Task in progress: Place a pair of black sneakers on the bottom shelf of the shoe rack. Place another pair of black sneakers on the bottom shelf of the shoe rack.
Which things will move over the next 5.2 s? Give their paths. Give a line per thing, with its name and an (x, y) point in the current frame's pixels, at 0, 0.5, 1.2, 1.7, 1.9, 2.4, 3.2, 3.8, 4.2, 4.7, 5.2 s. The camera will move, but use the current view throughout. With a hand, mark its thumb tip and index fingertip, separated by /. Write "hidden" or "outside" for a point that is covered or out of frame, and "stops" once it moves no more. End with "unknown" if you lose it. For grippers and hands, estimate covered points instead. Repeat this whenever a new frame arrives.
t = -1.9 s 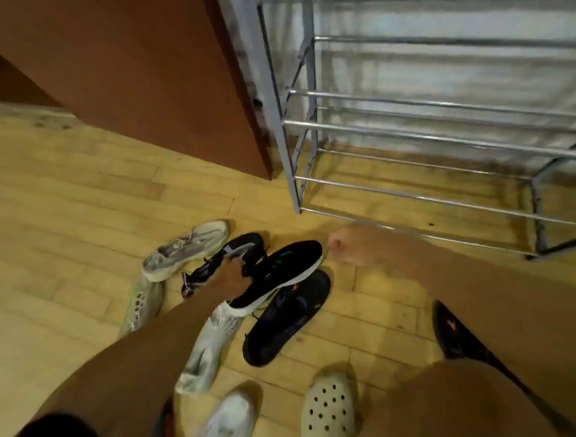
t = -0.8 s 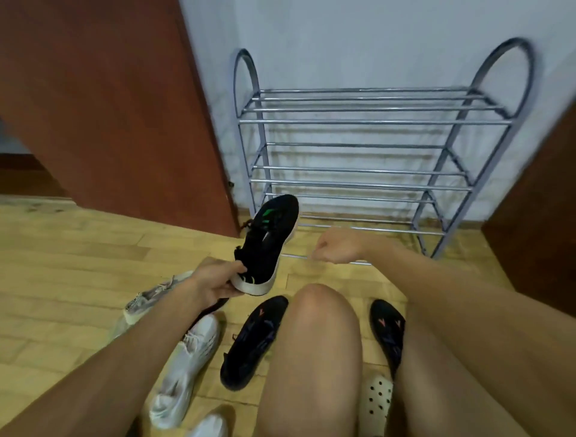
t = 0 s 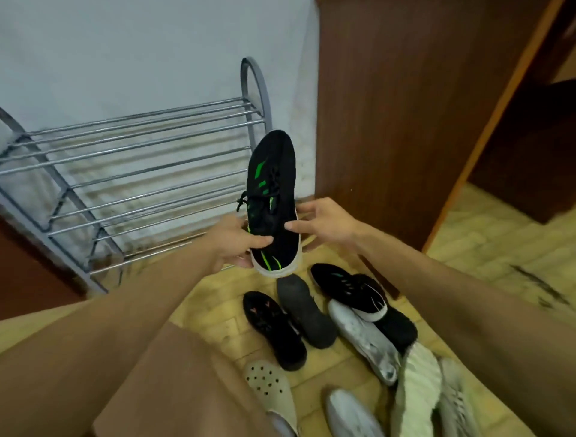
black sneaker with green marks and white sole: (273, 203) (311, 265) (284, 288) (262, 292) (249, 279) (232, 244) stops
black sneaker with green marks and white sole: (349, 290) (349, 290) (341, 287) (314, 283) (291, 272) (256, 239) stops
black sneaker with orange marks: (275, 329) (275, 329) (275, 329) (275, 329) (275, 329) (275, 329) (275, 329) (275, 329) (273, 330) (270, 319) (191, 184)
left hand: (274, 240)/(270, 233) (308, 294)/(304, 284) (283, 310)/(278, 309) (264, 308)/(255, 307) (248, 293)/(243, 297) (234, 255)/(223, 257) (232, 252)/(228, 257) (259, 283)/(259, 283) (261, 320)/(258, 318) (257, 315)/(256, 319) (185, 218)/(189, 215)
right hand: (287, 225)/(282, 222) (369, 277)/(372, 278) (362, 307)/(376, 287) (338, 300)/(340, 297) (312, 290)/(313, 287) (267, 253)/(270, 253) (266, 247)/(269, 248) (290, 286)/(294, 285) (279, 351)/(296, 336) (284, 327)/(288, 324) (199, 210)/(202, 205)

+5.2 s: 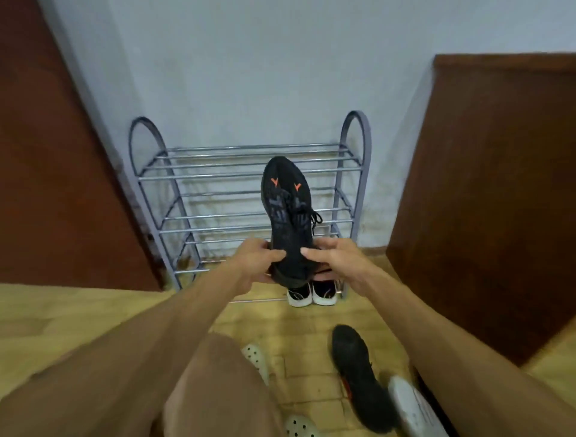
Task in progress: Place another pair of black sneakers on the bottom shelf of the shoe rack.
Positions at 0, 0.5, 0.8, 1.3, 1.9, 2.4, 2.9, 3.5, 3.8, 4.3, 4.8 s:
black sneaker with orange marks: (288, 221) (154, 190) (124, 265) (191, 338) (216, 357) (239, 341) (261, 297) (249, 281) stops
black sneaker with orange marks: (181, 390) (181, 390) (181, 390) (181, 390) (180, 417) (180, 378) (228, 296) (223, 283) stops
left hand: (284, 255)/(286, 253) (110, 253)/(120, 243) (72, 324)/(81, 322) (133, 413)/(132, 411) outside (167, 401)/(162, 412) (215, 316)/(214, 318) (215, 297)/(212, 299) (215, 291)/(208, 296) (182, 313)/(179, 316) outside
right hand: (300, 252)/(301, 247) (131, 257)/(142, 244) (91, 321)/(107, 305) (179, 356)/(190, 345) (205, 365)/(217, 360) (226, 358)/(235, 351) (255, 308)/(262, 305) (249, 292)/(252, 291) (248, 291)/(252, 294) (224, 300)/(225, 304) (112, 400)/(116, 404)

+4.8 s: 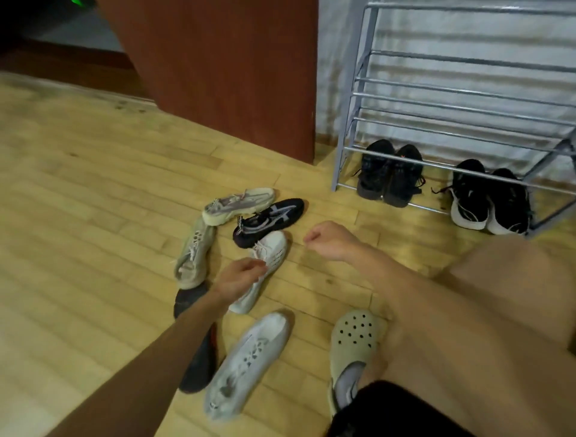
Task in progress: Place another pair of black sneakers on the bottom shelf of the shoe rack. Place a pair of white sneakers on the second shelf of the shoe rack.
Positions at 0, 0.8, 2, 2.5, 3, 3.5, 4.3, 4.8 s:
white sneaker with black heel lettering: (248, 364) (254, 358) (273, 213) (536, 75) outside outside outside outside
left hand: (265, 267)/(267, 267) (236, 398)/(227, 355) (273, 261)/(267, 250) (545, 136)/(528, 118) outside outside outside/(575, 432) outside
right hand: (309, 243)/(307, 246) (303, 325)/(305, 322) (288, 232)/(287, 229) (574, 109)/(555, 100) outside outside outside outside

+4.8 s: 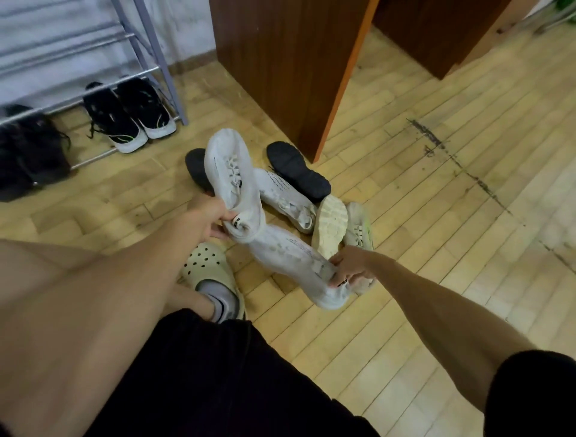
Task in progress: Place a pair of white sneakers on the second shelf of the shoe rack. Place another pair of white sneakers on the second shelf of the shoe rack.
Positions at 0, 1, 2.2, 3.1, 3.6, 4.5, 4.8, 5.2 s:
white sneaker with black heel lettering: (234, 185) (70, 94) (72, 63) (72, 68) stops
white sneaker with black heel lettering: (297, 265) (112, 52) (97, 35) (114, 54) stops
white perforated sneaker with green heel tab: (285, 199) (285, 199) (285, 199) (285, 199) (287, 211) (261, 163) (186, 87) outside
left hand: (239, 216)/(235, 209) (67, 101)/(65, 102) (66, 79)/(69, 77) (235, 181)/(232, 175) (250, 180)/(251, 175) (233, 160)/(228, 167) (173, 95)/(174, 102) outside
right hand: (331, 287)/(327, 273) (159, 99)/(160, 94) (124, 61)/(133, 61) (290, 190)/(294, 179) (292, 212)/(310, 195) (267, 175)/(267, 173) (193, 96)/(193, 92) outside

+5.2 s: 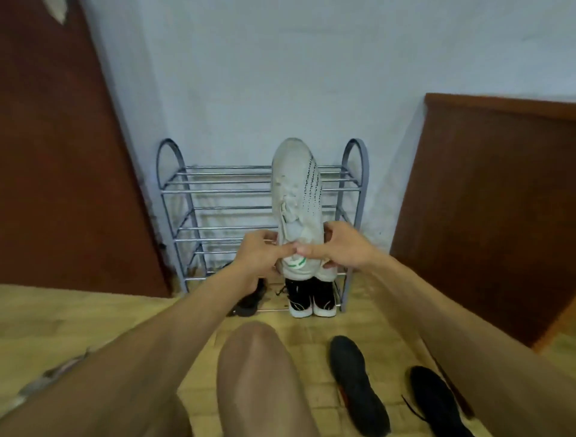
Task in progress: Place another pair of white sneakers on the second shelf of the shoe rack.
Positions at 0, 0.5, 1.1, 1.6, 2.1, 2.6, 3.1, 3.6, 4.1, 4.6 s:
white perforated sneaker with green heel tab: (297, 207) (188, 220) (140, 325) (173, 371) (169, 375) (170, 357) (198, 310) (258, 279) (250, 262) (247, 261)
white perforated sneaker with green heel tab: hidden outside outside outside outside (100, 430) (129, 336) (211, 276) (221, 259) (217, 258)
left hand: (301, 245)/(283, 238) (158, 255)/(155, 261) (88, 357)/(96, 359) outside outside outside (116, 371)/(116, 365) (202, 290)/(200, 289) (215, 263)/(209, 262) (205, 258)/(196, 264)
right hand: (292, 247)/(300, 241) (167, 268)/(177, 247) (106, 363)/(119, 349) (150, 393)/(157, 380) (149, 402)/(157, 390) (143, 394)/(156, 379) (180, 339)/(191, 330) (250, 290)/(255, 285) (245, 268)/(249, 264) (243, 265)/(247, 269)

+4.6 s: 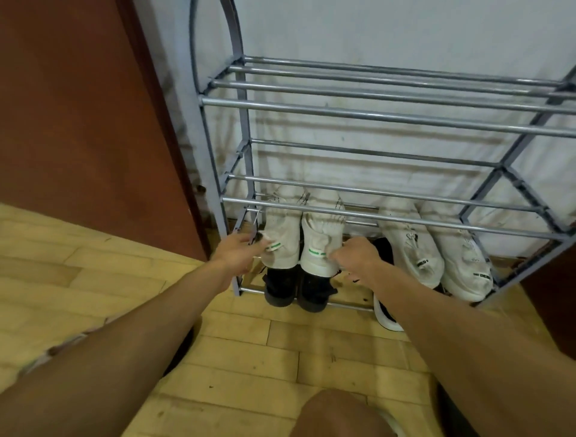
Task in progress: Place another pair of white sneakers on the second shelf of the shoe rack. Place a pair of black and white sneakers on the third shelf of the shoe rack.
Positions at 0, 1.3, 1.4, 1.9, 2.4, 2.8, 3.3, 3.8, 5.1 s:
black sneaker with gray-white mesh pattern: (182, 347) (168, 360) (168, 362) (185, 371) (219, 294) (294, 179) (433, 208) (529, 362) outside
left hand: (269, 234)/(251, 235) (101, 400)/(89, 397) (107, 403)/(95, 400) (156, 430)/(151, 435) outside/(142, 429) outside outside outside outside
right hand: (328, 251)/(333, 257) (179, 411)/(195, 406) (190, 404)/(201, 402) (227, 386)/(234, 404) (171, 424)/(201, 391) outside/(280, 382) outside outside outside

